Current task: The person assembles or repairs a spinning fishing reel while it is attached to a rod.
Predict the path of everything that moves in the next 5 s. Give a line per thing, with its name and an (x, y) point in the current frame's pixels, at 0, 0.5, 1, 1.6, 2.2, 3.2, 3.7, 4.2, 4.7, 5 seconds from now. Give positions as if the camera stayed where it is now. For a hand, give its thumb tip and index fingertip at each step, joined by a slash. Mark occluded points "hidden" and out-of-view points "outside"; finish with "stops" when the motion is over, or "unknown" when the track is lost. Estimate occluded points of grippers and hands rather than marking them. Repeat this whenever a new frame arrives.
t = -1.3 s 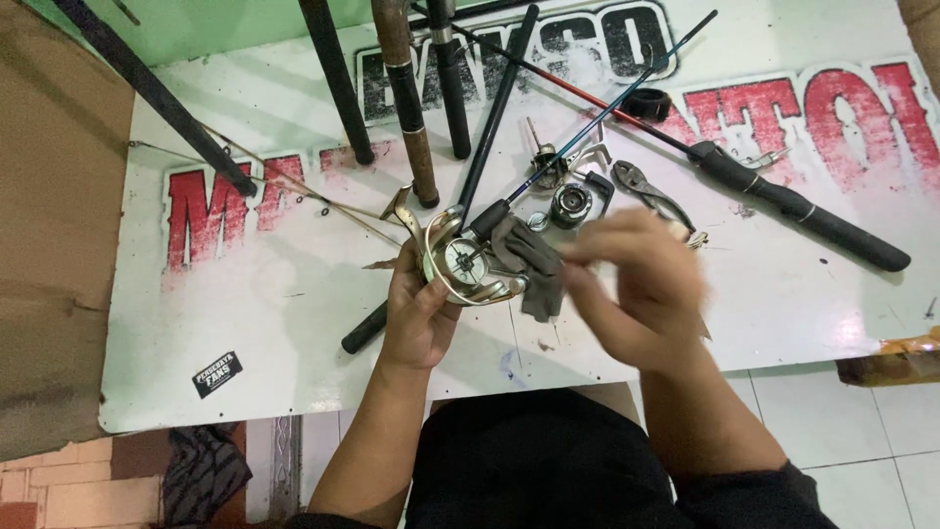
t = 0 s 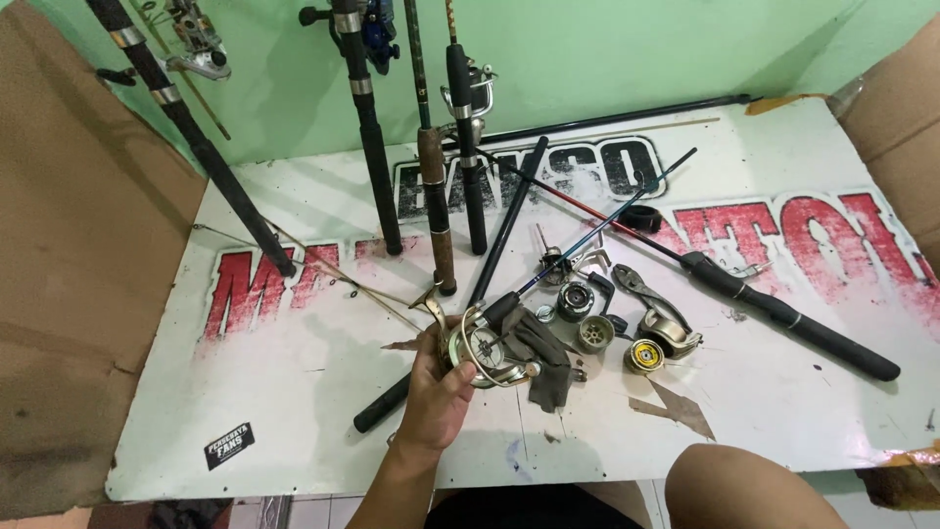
silver spinning fishing reel: (473, 350) (481, 353) (503, 360) (514, 372) (507, 338) (491, 313) (489, 315) (488, 321) (490, 320) (495, 333)
left hand: (470, 365)/(459, 318) (482, 371)/(467, 324) (508, 385)/(495, 335) (488, 367)/(500, 343) (482, 351)/(494, 333) (488, 336)/(481, 309) (487, 344)/(477, 316) (488, 345)/(479, 316) (489, 349)/(478, 319) (497, 355)/(484, 325)
right hand: (859, 516)/(861, 452) (548, 373)/(556, 326) (520, 388)/(524, 337) (527, 389)/(530, 365) (541, 369)/(542, 331) (557, 362)/(549, 357) (565, 351)/(559, 347) (557, 355)/(560, 326) (559, 356)/(562, 326) (520, 378)/(553, 303)

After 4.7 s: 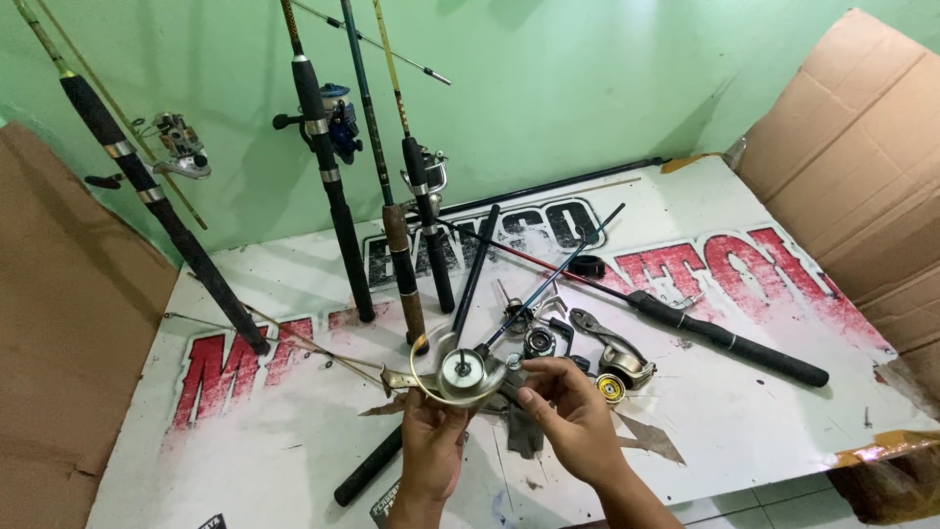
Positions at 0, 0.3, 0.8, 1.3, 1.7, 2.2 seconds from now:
right hand: (525, 397)/(525, 369) (491, 422)/(512, 348) (494, 458)/(489, 457) (496, 403)/(505, 346) (485, 466)/(491, 461) (491, 404)/(510, 343)

